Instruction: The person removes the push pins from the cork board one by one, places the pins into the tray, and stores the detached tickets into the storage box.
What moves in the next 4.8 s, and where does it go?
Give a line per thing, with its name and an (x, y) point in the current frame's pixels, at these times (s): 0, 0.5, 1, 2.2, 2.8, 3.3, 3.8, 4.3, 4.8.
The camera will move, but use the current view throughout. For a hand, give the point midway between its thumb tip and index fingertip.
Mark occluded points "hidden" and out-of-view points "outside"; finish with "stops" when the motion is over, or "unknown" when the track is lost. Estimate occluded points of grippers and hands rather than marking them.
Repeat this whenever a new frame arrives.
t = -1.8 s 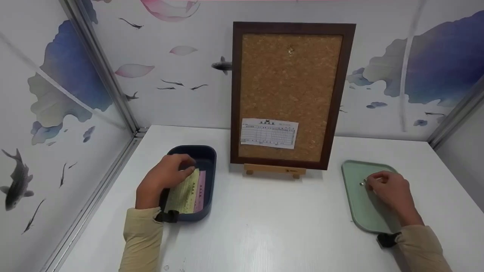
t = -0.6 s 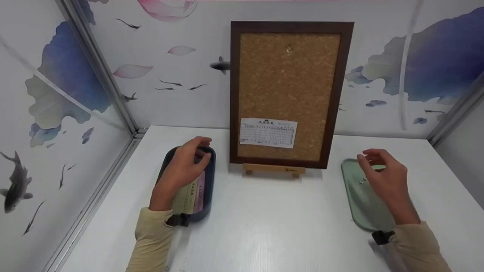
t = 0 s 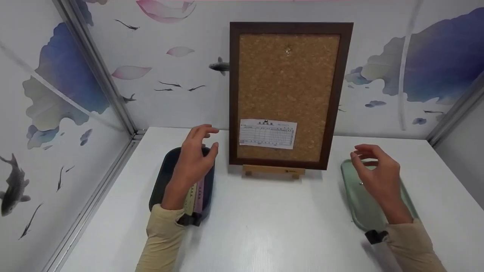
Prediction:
left hand: (223, 139) (247, 129) (249, 127) (244, 129) (246, 132) stops
right hand: (356, 151) (327, 143) (311, 135) (279, 134) (274, 130) (270, 126) stops

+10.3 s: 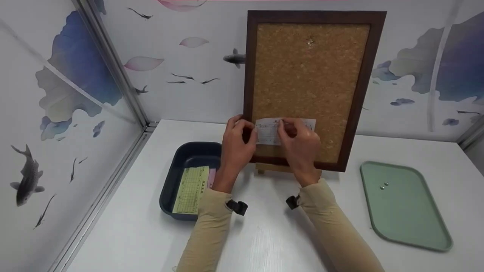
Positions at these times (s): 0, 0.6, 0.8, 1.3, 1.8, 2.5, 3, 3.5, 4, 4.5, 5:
white paper ticket: (284, 132) (283, 131) (283, 131) (283, 132) (284, 132) (284, 134) (278, 129) (257, 140) (226, 154) (199, 176) (192, 187)
small metal push pin: (282, 119) (283, 118) (282, 117) (285, 118) (290, 125) (310, 140) (338, 148) (360, 156) (383, 156) (387, 160) (386, 170)
left hand: (259, 130) (259, 130) (259, 130) (259, 130) (259, 130) (259, 131) (252, 128) (231, 137) (206, 138) (194, 148) (199, 163)
right hand: (284, 123) (284, 122) (285, 122) (288, 122) (292, 128) (314, 145) (341, 152) (366, 161) (388, 159) (391, 162) (390, 171)

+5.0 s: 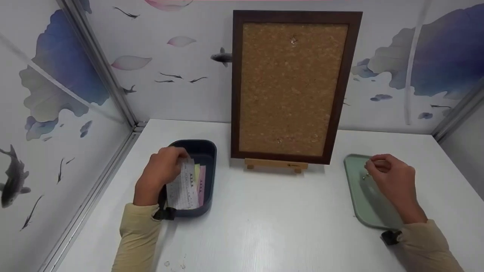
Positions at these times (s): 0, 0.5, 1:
small metal push pin: (368, 162) (367, 175) (365, 178)
left hand: (189, 160) (194, 164) (208, 159)
right hand: (371, 162) (371, 172) (370, 176)

